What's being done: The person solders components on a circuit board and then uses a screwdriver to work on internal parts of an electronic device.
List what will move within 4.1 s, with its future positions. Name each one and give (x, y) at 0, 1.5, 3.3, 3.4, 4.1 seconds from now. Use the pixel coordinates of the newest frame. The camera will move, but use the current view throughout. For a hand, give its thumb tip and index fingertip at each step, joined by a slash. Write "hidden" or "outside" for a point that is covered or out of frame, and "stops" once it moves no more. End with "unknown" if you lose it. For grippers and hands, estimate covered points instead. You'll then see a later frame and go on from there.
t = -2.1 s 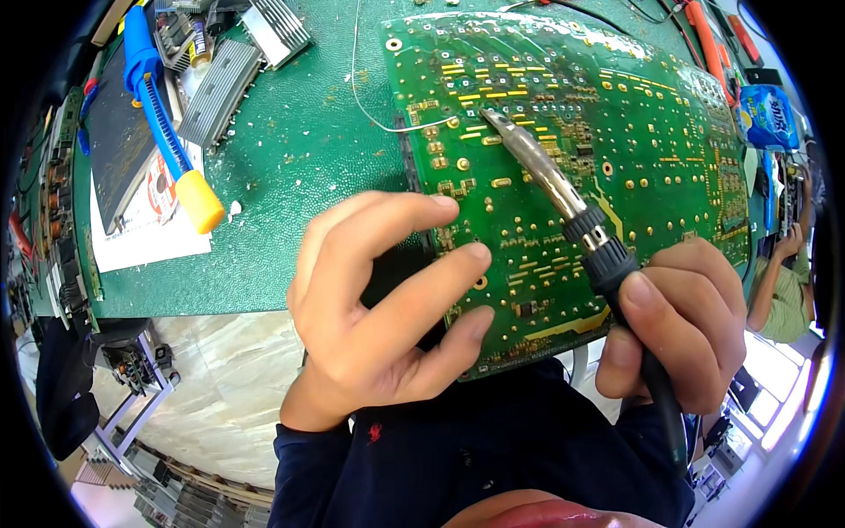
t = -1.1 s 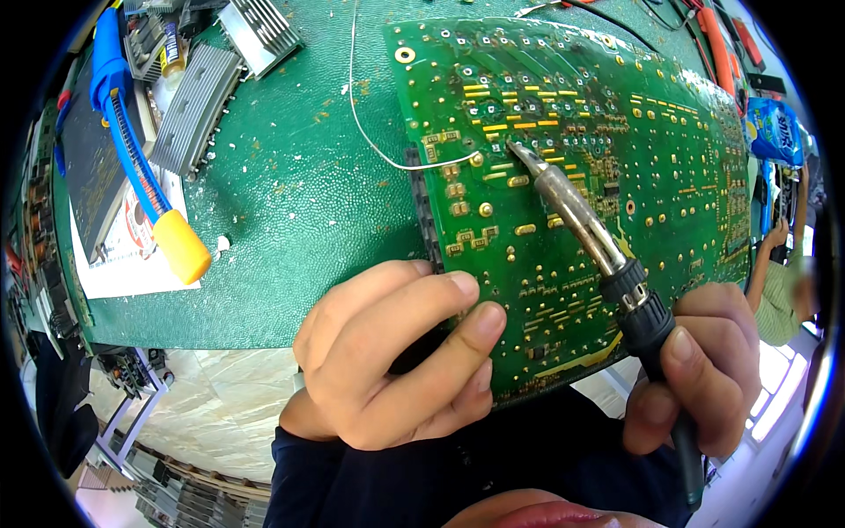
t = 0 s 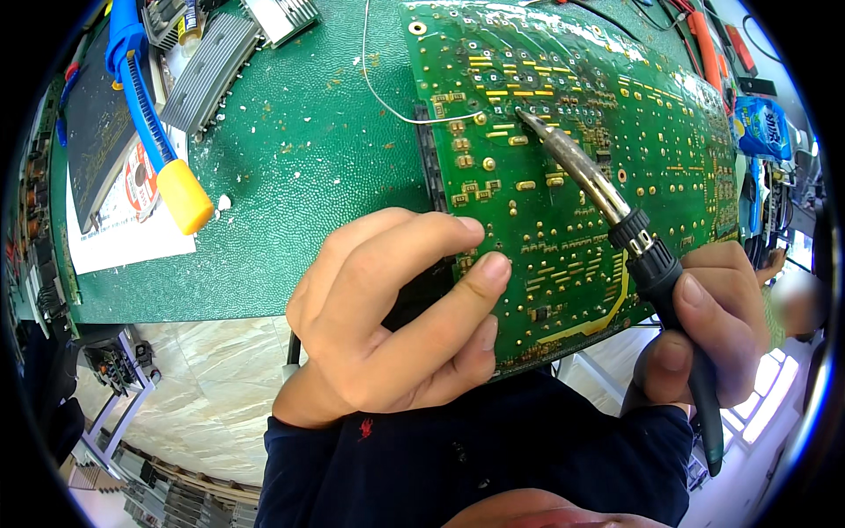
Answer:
soldering iron with dark handle: (647, 257) (670, 253) (631, 279) (631, 281) (639, 275)
left hand: (494, 317)/(498, 262) (481, 298)/(504, 256) (485, 305)/(504, 256) (485, 305)/(503, 256) (479, 304)/(504, 257)
right hand: (653, 368)/(688, 276) (704, 339)/(716, 248) (645, 384)/(679, 285) (647, 383)/(679, 286) (696, 357)/(699, 268)

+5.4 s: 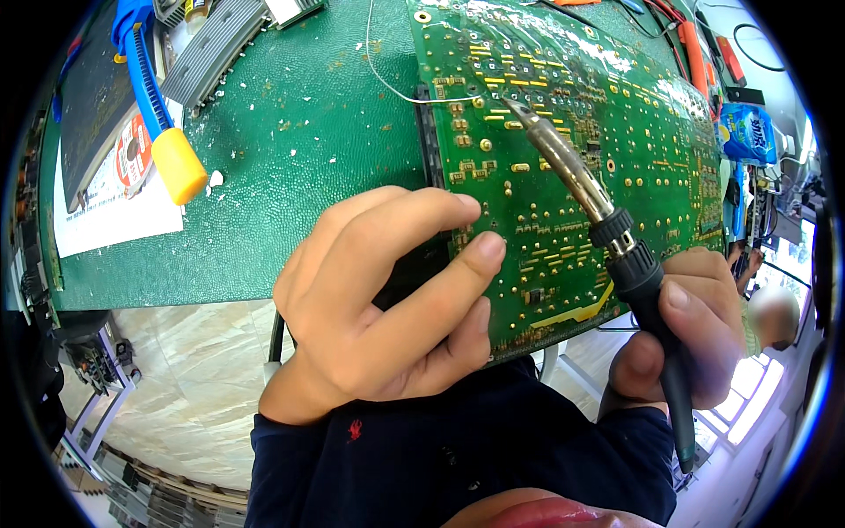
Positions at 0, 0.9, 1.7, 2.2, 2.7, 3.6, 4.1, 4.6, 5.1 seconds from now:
soldering iron with dark handle: (629, 260) (726, 162) (703, 210) (699, 206) (701, 205) (698, 185) (685, 216) (677, 209) (677, 217)
left hand: (481, 297)/(492, 238) (463, 320)/(479, 249) (479, 310)/(466, 247) (483, 312)/(471, 250) (480, 311)/(470, 242) (470, 301)/(472, 245) (477, 308)/(470, 246) (482, 328)/(470, 252) (474, 309)/(485, 251)
right hand: (618, 350)/(671, 283) (768, 241)/(756, 171) (746, 277)/(736, 198) (740, 277)/(733, 206) (748, 270)/(733, 201) (735, 271)/(737, 179) (729, 304)/(724, 212) (718, 303)/(717, 213) (716, 307)/(720, 215)

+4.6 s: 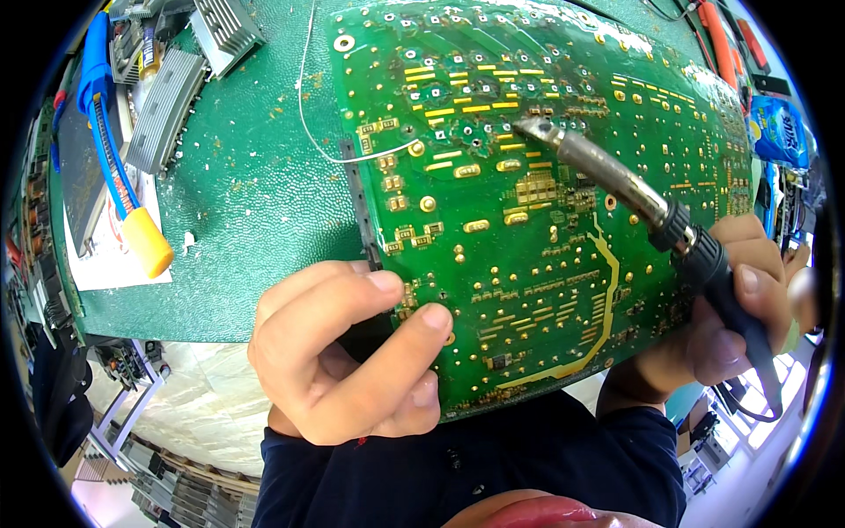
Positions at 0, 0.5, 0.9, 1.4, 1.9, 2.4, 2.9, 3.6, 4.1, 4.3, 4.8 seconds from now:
large green circuit board: (574, 207) (572, 206) (573, 208) (571, 207) (571, 207) (573, 206) (575, 207) (578, 207) (602, 217) (615, 231) (657, 239)
soldering iron with dark handle: (696, 253) (695, 264) (699, 269) (696, 253) (682, 263) (685, 258) (689, 270) (685, 268) (776, 208) (797, 216) hidden
left hand: (440, 390)/(428, 312) (435, 367)/(442, 315) (436, 367)/(443, 315) (437, 357)/(443, 310) (433, 359)/(442, 311) (436, 355)/(446, 309) (438, 357)/(447, 310) (447, 359)/(449, 302) (410, 331)/(419, 279) (402, 325)/(415, 279) (405, 308)/(417, 266)
right hand: (724, 381)/(745, 263) (722, 385)/(748, 268) (726, 360)/(742, 279) (698, 369)/(736, 278) (698, 365)/(725, 297) (697, 360)/(726, 291) (720, 330)/(736, 306) (697, 385)/(730, 288) (781, 280)/(798, 230) (792, 275)/(806, 236) unknown

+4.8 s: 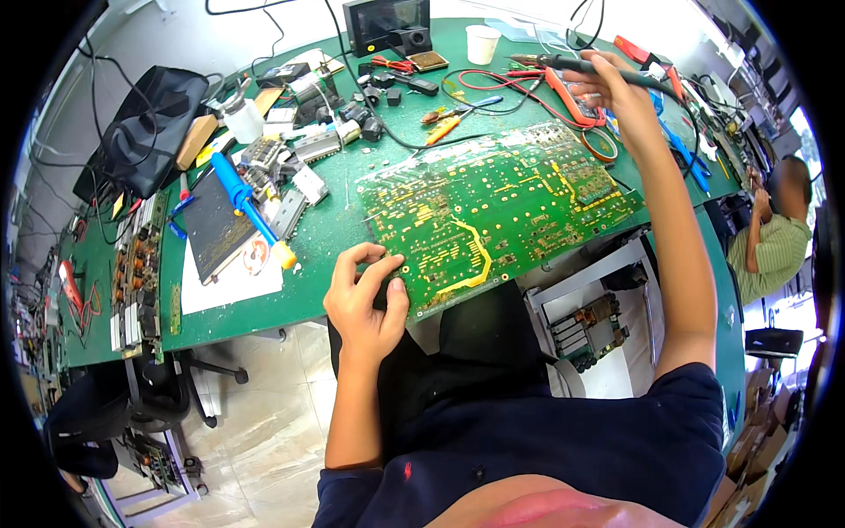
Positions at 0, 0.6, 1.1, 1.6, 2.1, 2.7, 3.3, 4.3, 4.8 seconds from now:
large green circuit board: (495, 214) (480, 216) (456, 216) (453, 219) (475, 223) (479, 213) (476, 171) (464, 202) (467, 172)
soldering iron with dark handle: (578, 66) (470, 23) (428, 31) hidden hidden hidden hidden hidden hidden
orange-handled screwdriver: (438, 133) (438, 133) (438, 133) (438, 133) (438, 133) (438, 133) (438, 133) (436, 129) (447, 67)
left hand: (394, 281)/(395, 260) (399, 281)/(401, 261) (405, 283)/(404, 259) (401, 280)/(402, 258) (437, 317)/(404, 271) (396, 294)/(411, 264) (401, 210)/(385, 194) (442, 274)/(420, 244) (425, 225)/(396, 216)
right hand: (595, 54)/(577, 54) (464, 17)/(457, 25) (432, 22)/(433, 27) (432, 33)/(420, 57) (543, 269)/(523, 217) (553, 246)/(540, 214) (552, 141)/(534, 125) (458, 120)/(447, 114) (472, 70)/(469, 57)

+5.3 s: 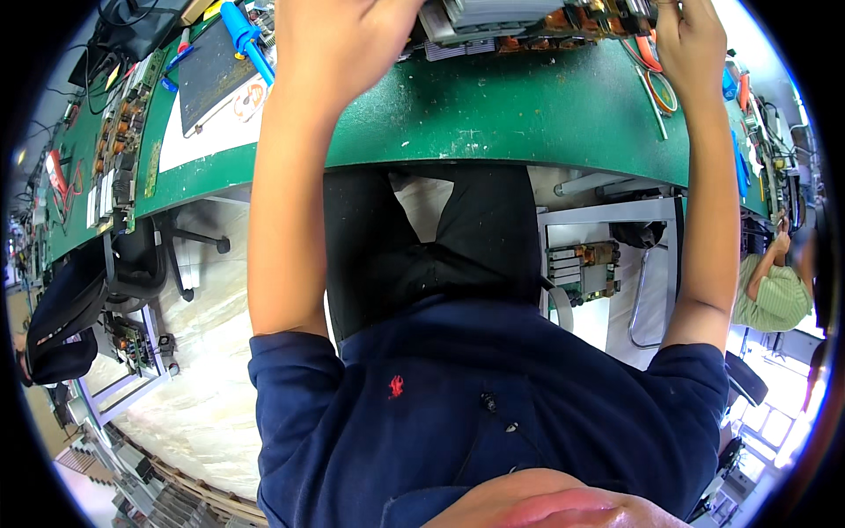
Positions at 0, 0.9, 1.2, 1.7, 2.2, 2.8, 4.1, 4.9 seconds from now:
large green circuit board: (535, 20) (505, 3) (507, 8) (486, 4) (475, 3) (485, 1) outside (488, 2)
orange-handled screwdriver: outside (536, 51) (530, 40) (519, 33) (524, 22) (513, 36) (499, 70) (495, 60)
right hand: outside (565, 76)/(553, 53) (564, 65)/(547, 43) (562, 66)/(542, 45) (570, 50)/(546, 20) (563, 71)/(538, 40) (489, 53)/(476, 49) (478, 36)/(470, 46)

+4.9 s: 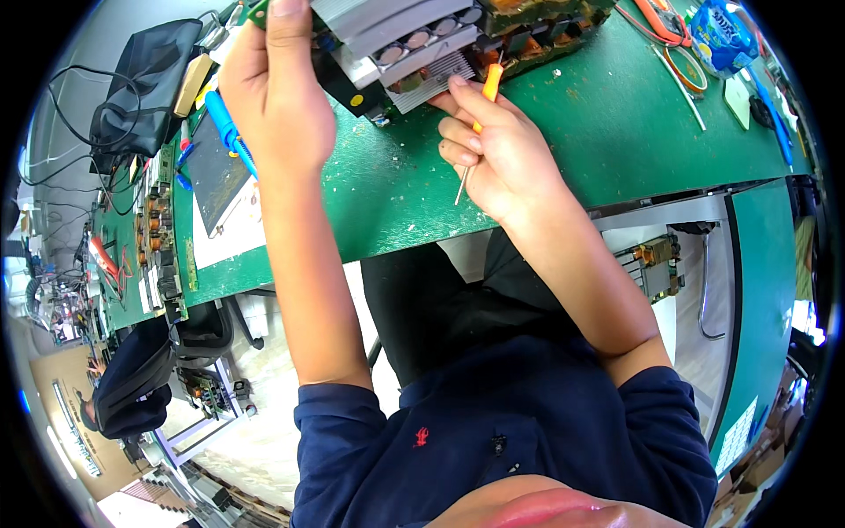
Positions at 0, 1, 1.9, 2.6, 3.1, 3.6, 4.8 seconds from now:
large green circuit board: (449, 37) (445, 24) (429, 31) (429, 43) (420, 52) (421, 30) (422, 28)
orange-handled screwdriver: (487, 95) (536, 101) (460, 122) (454, 127) (438, 74) (460, 100) (475, 113)
left hand: (267, 6)/(299, 12) outside outside outside outside outside outside
right hand: (457, 78)/(453, 91) (499, 111)/(490, 119) (476, 110)/(443, 78) (467, 92)/(445, 75) (445, 53)/(428, 45) (448, 71)/(432, 60) (480, 77)/(448, 47)

